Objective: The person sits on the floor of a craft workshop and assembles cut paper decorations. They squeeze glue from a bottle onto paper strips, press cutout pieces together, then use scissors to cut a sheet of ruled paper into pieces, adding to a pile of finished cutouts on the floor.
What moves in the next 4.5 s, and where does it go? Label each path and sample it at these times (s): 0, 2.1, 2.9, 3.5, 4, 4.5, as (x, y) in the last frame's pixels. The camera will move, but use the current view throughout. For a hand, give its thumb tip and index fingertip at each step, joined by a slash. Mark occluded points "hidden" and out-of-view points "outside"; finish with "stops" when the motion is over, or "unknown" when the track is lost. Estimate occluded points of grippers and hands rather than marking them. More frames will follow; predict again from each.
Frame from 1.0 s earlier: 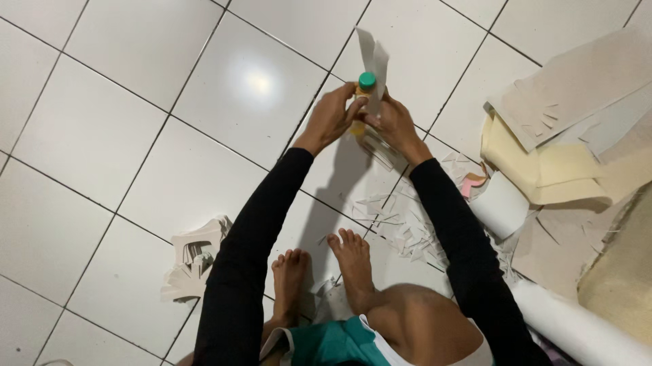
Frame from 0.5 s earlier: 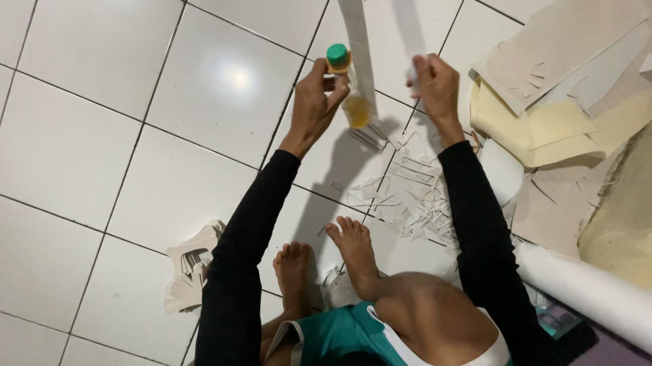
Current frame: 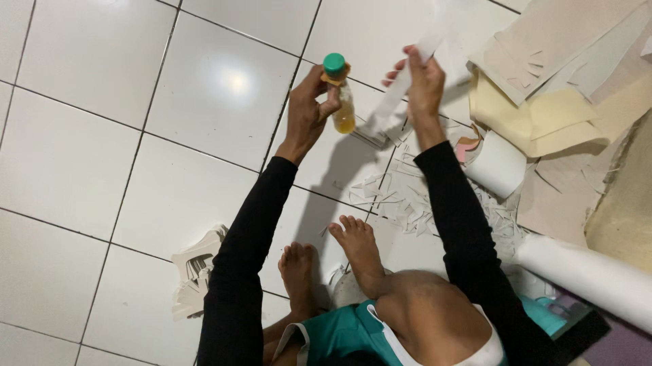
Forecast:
bottle of yellow glue: (339, 99) (538, 195) (429, 209) (502, 212) (506, 200) (495, 192)
green bottle cap: (334, 64) (468, 199) (336, 222) hidden hidden (314, 203)
long narrow white paper strip: (405, 77) (432, 86) stops
left hand: (342, 87)/(339, 69) (468, 355)/(462, 338) (338, 229)/(332, 209) (345, 162)/(329, 148) (354, 177)/(348, 171) (316, 217)/(312, 201)
right hand: (410, 41)/(400, 43) outside/(615, 115) (408, 217)/(403, 182) (491, 213)/(495, 182) (456, 203)/(488, 170) (456, 195)/(486, 156)

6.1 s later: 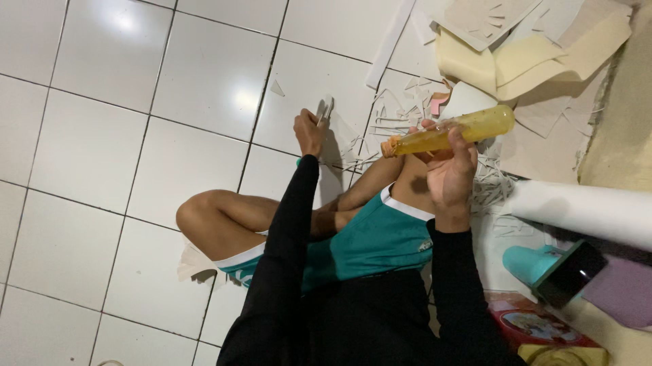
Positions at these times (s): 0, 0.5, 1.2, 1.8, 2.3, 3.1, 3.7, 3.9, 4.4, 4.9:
bottle of yellow glue: (449, 132) (432, 136) (382, 118) (346, 91) stops
bunch of short rounded paper strips: (324, 112) (317, 109) (315, 115) (274, 145) (265, 147) (263, 134) (264, 135) (259, 136) (269, 135) (266, 132)
left hand: (324, 112)/(314, 114) (339, 107)/(289, 85) (308, 110)/(294, 91) (274, 138)/(285, 133) (264, 137)/(269, 128) (263, 119)/(267, 118) (266, 122)/(267, 118) (262, 120)/(262, 113) (275, 122)/(282, 124) (273, 123)/(279, 119)
right hand: (460, 129)/(445, 121) (455, 126)/(427, 121) (395, 94)/(366, 101) (353, 55)/(323, 72) (298, 87)/(325, 69) (263, 119)/(270, 106) (263, 134)/(272, 129) (267, 116)/(280, 101) (262, 122)/(267, 119) (260, 138)/(270, 127)

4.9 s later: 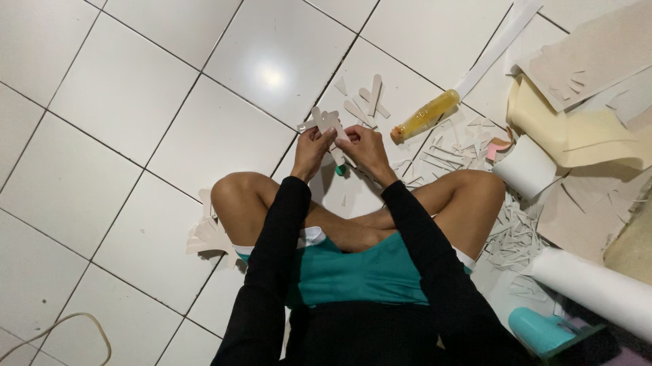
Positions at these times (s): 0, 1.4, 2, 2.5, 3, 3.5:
green bottle cap: (341, 170) (341, 170) (341, 170) (341, 170) (341, 170) (374, 140)
bunch of short rounded paper strips: (325, 127) (326, 127) (331, 132) (333, 133) (371, 104) (371, 104)
left hand: (337, 120)/(341, 118) (336, 118)/(342, 115) (344, 126)/(338, 119) (344, 125)/(338, 120) (351, 142)/(345, 123) (380, 146)/(374, 129)
right hand: (323, 134)/(333, 124) (331, 139)/(342, 124) (342, 127)/(342, 119) (345, 105)/(344, 125) (389, 75)/(411, 73) (423, 97)/(417, 101)

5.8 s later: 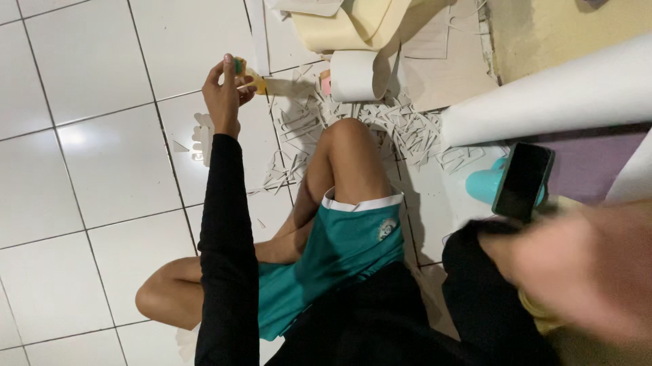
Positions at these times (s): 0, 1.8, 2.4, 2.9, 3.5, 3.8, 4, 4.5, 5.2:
ruled beige paper sheet: (428, 36) (428, 36) (428, 36) outside (392, 52) (348, 92) (330, 99) (348, 94) (358, 107)
left hand: (228, 44)/(238, 51) (299, 181)/(300, 176) (340, 127)/(340, 123) (381, 125)/(367, 115) (334, 97)/(327, 88) (321, 134)/(322, 126) (298, 133)/(303, 127) (319, 130)/(323, 118) (334, 140)/(330, 118)

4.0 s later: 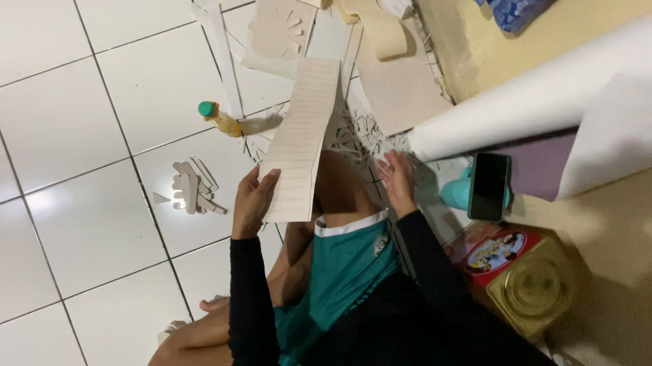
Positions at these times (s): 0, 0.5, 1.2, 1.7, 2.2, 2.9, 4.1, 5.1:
ruled beige paper sheet: (303, 140) (313, 128) (322, 137) (334, 168) (315, 176) (312, 179) (125, 308) (128, 270)
left hand: (276, 172)/(280, 165) (295, 166)/(297, 154) (311, 174)/(304, 153) (280, 210)/(281, 202) (249, 219)/(263, 203) (272, 228)/(270, 219) outside (102, 305)/(77, 303)
right hand: (391, 148)/(385, 147) (349, 84)/(379, 58) (355, 141)/(356, 135) (341, 182)/(343, 169) (296, 278)/(286, 256) (297, 263)/(292, 234) (183, 149)/(181, 141) (335, 139)/(336, 131)

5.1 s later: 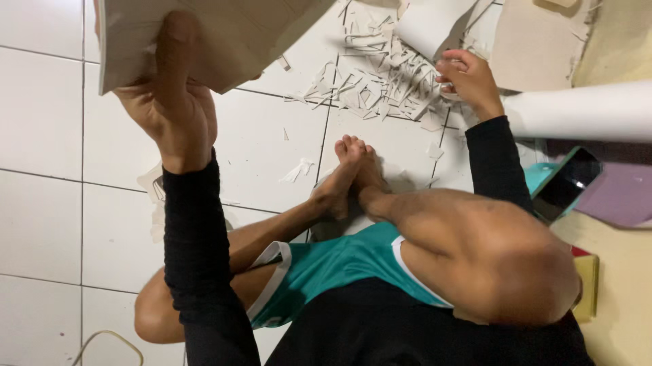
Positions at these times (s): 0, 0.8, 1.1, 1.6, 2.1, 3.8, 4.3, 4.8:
ruled beige paper sheet: (209, 39) outside outside (396, 77) (396, 80) (380, 99) (392, 75) outside
curled wide white paper strip: (433, 25) outside outside (500, 1) (497, 31) outside outside outside
left hand: (182, 45)/(156, 23) (269, 39)/(260, 19) (321, 47)/(318, 19) (339, 109)/(346, 78) (342, 109)/(347, 74) (342, 129)/(340, 102) (350, 105)/(359, 65) outside
right hand: (445, 61)/(446, 55) (374, 124)/(372, 100) (399, 130)/(400, 109) (455, 87)/(456, 82) (509, 83)/(505, 89) outside (481, 56)/(511, 27) outside

